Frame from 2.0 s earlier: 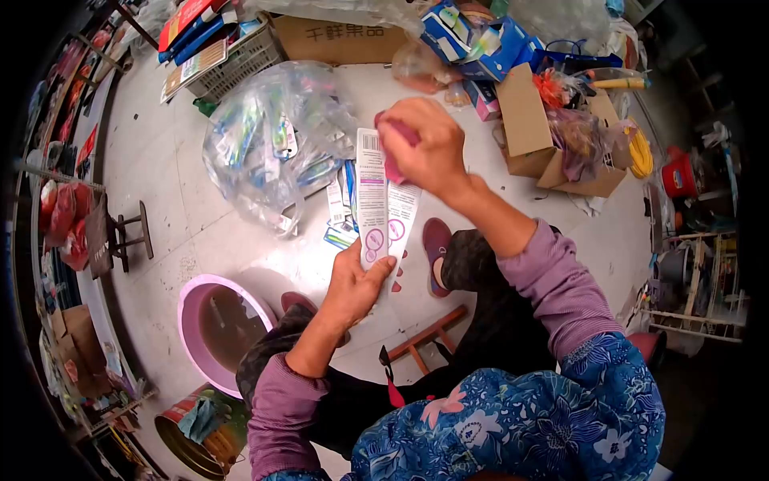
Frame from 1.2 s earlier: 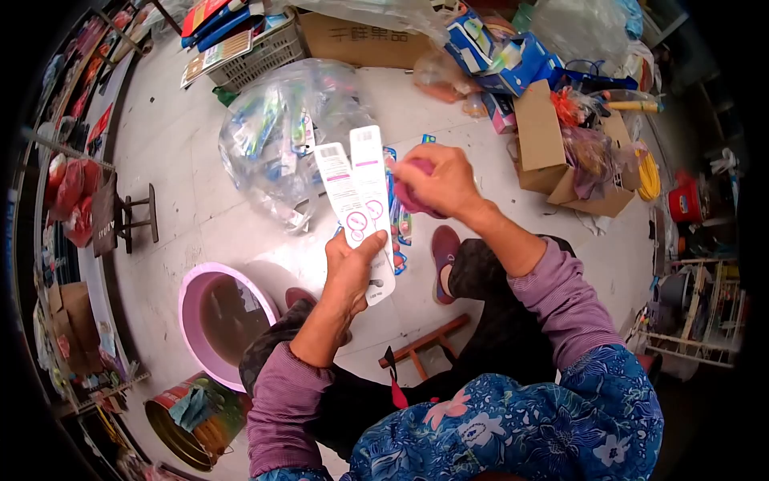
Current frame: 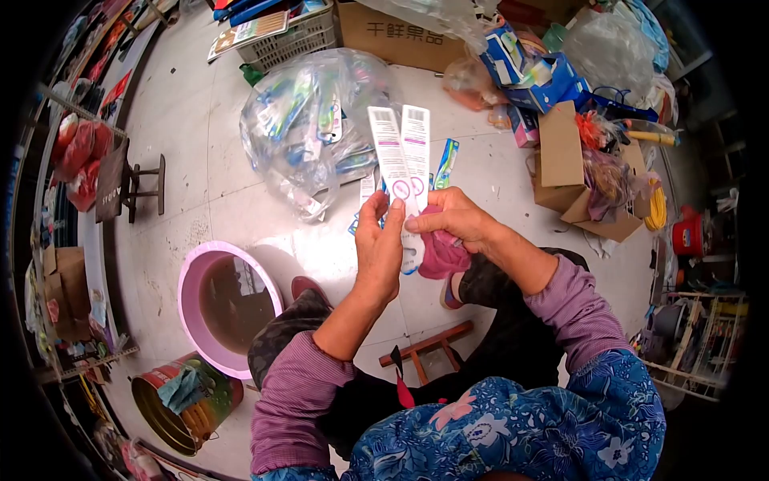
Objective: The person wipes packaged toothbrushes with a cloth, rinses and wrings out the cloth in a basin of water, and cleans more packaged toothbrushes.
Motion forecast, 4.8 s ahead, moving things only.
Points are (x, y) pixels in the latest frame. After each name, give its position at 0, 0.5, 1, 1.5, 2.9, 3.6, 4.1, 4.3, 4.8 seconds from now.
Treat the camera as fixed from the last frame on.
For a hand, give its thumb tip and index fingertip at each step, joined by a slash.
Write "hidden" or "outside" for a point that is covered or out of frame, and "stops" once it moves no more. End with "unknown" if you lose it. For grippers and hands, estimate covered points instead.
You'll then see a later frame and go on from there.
pink cloth: (441, 250) (383, 231) (346, 219) (374, 212) (354, 158) (380, 73) (419, 125) (403, 141) (314, 188)
pair of packaged toothbrushes: (404, 172) (369, 192) (303, 180) (342, 165) (316, 103) (307, 109) stops
clear plastic bag of toothbrush packs: (317, 127) (317, 127) (317, 127) (317, 127) (317, 127) (308, 108) (316, 110) (304, 114) (304, 114)
left hand: (400, 201)/(395, 192) (412, 215)/(400, 197) (399, 203)/(397, 192) (390, 194)/(391, 187) (380, 184)/(382, 180) (385, 189)/(388, 186) (389, 195)/(394, 192) (388, 197)/(393, 194) (372, 199)/(377, 192)
right hand: (411, 229)/(403, 214) (384, 225)/(385, 223) (323, 211)/(336, 205) (346, 199)/(354, 198) (335, 142)/(349, 119) (383, 43)/(383, 47) (415, 95)/(423, 94) (399, 127)/(414, 116) (303, 164)/(304, 163)

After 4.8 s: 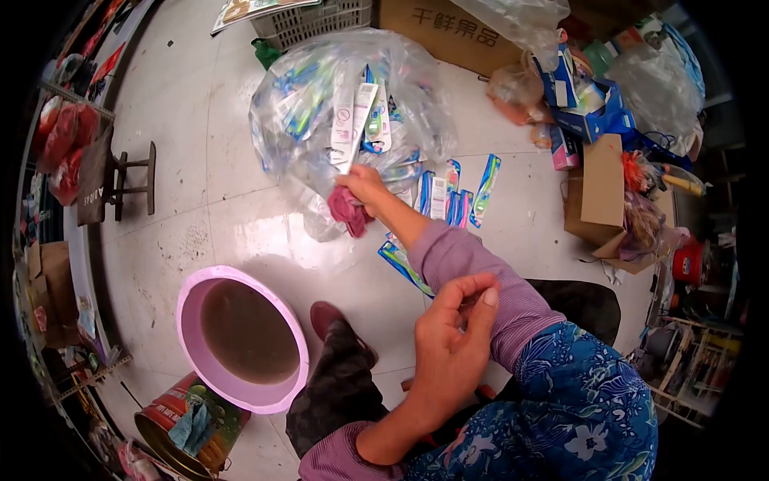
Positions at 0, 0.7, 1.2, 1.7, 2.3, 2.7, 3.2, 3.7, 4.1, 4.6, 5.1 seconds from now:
pink cloth: (348, 209) (342, 155) (364, 209) (361, 242) (396, 193) (376, 184) (383, 175) (389, 204) (427, 274) (442, 260) (447, 266)
clear plastic bag of toothbrush packs: (348, 120) (343, 116) (344, 120) (344, 120) (344, 120) (347, 120) (350, 104) (355, 117) (369, 137) stops
single packaged toothbrush: (322, 210) (322, 210) (322, 210) (326, 210) (356, 162) hidden hidden hidden hidden hidden hidden
left hand: (491, 296)/(489, 279) (455, 307)/(454, 287) (442, 307)/(444, 286) (447, 315)/(450, 296) (465, 292)/(468, 278) (474, 297)/(476, 282) (494, 291)/(493, 279) (510, 306)/(509, 296) (526, 330)/(525, 320) (532, 339)/(531, 330) (527, 342)/(527, 332)
right hand: (336, 179)/(337, 176) (334, 120)/(340, 123) (350, 182)/(351, 183) (348, 227)/(351, 222) (374, 164)/(381, 166) (372, 155)/(375, 155) (375, 138)/(378, 144) (376, 171)/(378, 177) (415, 249)/(416, 251) (434, 241)/(464, 227) (437, 244)/(471, 232)

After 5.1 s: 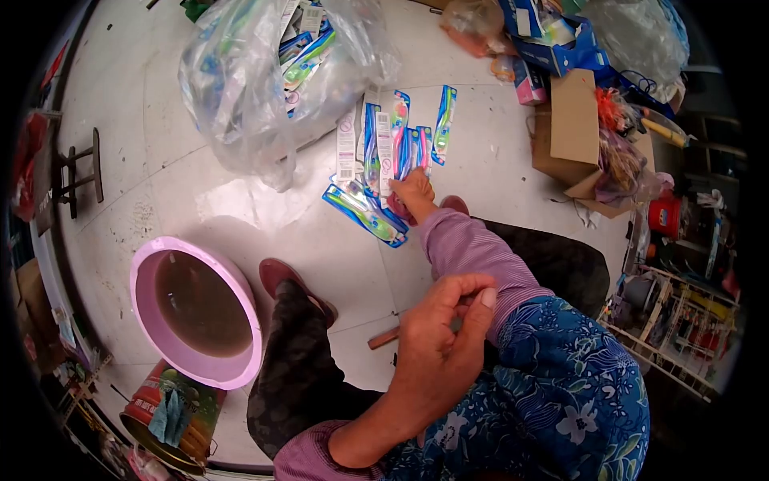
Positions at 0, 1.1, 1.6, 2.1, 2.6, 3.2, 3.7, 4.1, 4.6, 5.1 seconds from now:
pink cloth: (401, 207) (410, 203) (413, 201) (410, 201) (404, 202) (408, 204) (433, 201) (535, 225) (553, 161) (528, 134)
bunch of packaged toothbrushes: (416, 148) (416, 148) (420, 149) (414, 151) (404, 152) (395, 158) (409, 170) (502, 188) (459, 218) (529, 276)
left hand: (489, 298)/(489, 283) (492, 286)/(490, 276) (495, 283)/(493, 274) (492, 283)/(491, 274) (494, 284)/(492, 275) (492, 273)/(489, 267) (434, 208)/(404, 184) (512, 231)/(472, 190) (471, 219)/(464, 213) (519, 295)/(512, 271)
right hand: (388, 184)/(425, 169) (410, 177)/(418, 182) (413, 178)/(420, 179) (406, 175)/(417, 180) (400, 175)/(411, 178) (400, 178)/(405, 178) (419, 171)/(409, 163) (515, 189)/(486, 168) (576, 116)/(543, 109) (512, 148)/(517, 139)

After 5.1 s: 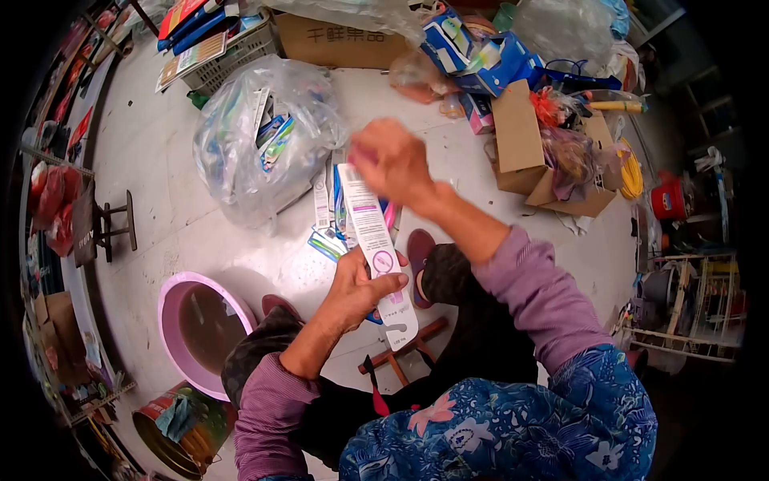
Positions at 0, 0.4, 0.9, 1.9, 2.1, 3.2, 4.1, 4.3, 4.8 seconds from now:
pink cloth: (364, 154) (376, 135) (368, 155) (376, 264) (370, 267) (431, 128) (389, 227) (387, 233) (381, 186)
bunch of packaged toothbrushes: (376, 247) (362, 246) (334, 247) (308, 208) (314, 198) (340, 211) (349, 202) (344, 204) (329, 217)
left hand: (399, 273)/(394, 256) (386, 279)/(390, 254) (357, 274)/(362, 235) (331, 214)/(324, 204) (326, 216)/(326, 203) (357, 253)/(354, 227) (363, 238)/(348, 211) (372, 250)/(365, 223) (355, 241)/(352, 225)
right hand: (356, 167)/(354, 160) (363, 147)/(364, 143) (361, 153)/(361, 144) (331, 250)/(353, 259) (331, 247)/(340, 256) (427, 104)/(424, 98) (349, 204)/(349, 188) (348, 206)/(350, 191) (363, 181)/(364, 160)

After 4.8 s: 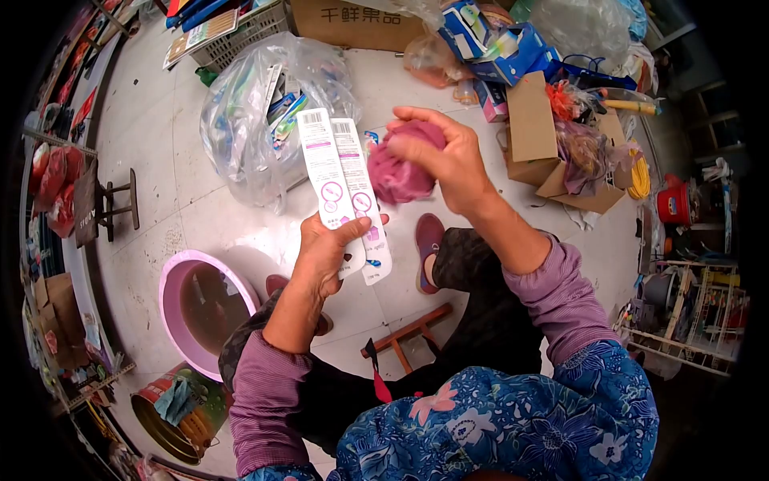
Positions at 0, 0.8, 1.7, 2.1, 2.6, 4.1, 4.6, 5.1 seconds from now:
pink cloth: (404, 165) (406, 128) (408, 161) (443, 109) (397, 203) (391, 196) (367, 178) (370, 150)
bunch of packaged toothbrushes: (344, 195) (399, 234) (373, 210) (371, 208) (346, 182) (365, 211) (377, 207) (380, 208)
left hand: (372, 221)/(368, 204) (411, 270)/(414, 244) (392, 247)/(389, 224) (392, 256)/(390, 231) (380, 235)/(359, 198) (353, 246)/(375, 211) (383, 256)/(387, 226) (392, 255)/(398, 226)
right hand: (386, 159)/(387, 137) (382, 148)/(374, 130) (397, 165)/(396, 150) (431, 104)/(422, 87) (360, 206)/(359, 192) (385, 203)/(361, 182) (365, 205)/(344, 182) (374, 176)/(369, 157)

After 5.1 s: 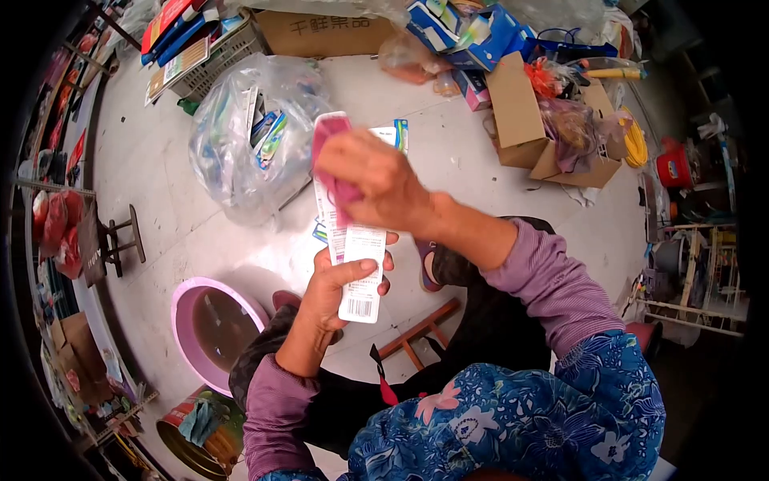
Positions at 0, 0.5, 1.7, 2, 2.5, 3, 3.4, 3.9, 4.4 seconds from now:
pink cloth: (335, 166) (355, 169) (375, 197) (400, 170) (384, 162) (336, 211) (389, 124) (375, 183) (354, 205)
bunch of packaged toothbrushes: (356, 220) (347, 222) (321, 201) (327, 188) (312, 208) (353, 217) (381, 227) (319, 211) (321, 211)
left hand: (371, 265)/(377, 235) (369, 268)/(373, 237) (338, 230)/(347, 216) (320, 224)/(332, 202) (342, 237)/(346, 217) (381, 261)/(384, 252) (400, 283)/(403, 269) (356, 248)/(357, 233) (355, 246)/(353, 226)
right hand: (344, 190)/(333, 174) (352, 189)/(343, 172) (344, 204)/(344, 195) (364, 175)/(365, 167) (349, 180)/(352, 166) (326, 224)/(325, 208) (373, 108)/(379, 103) (361, 163)/(350, 153) (342, 205)/(335, 181)

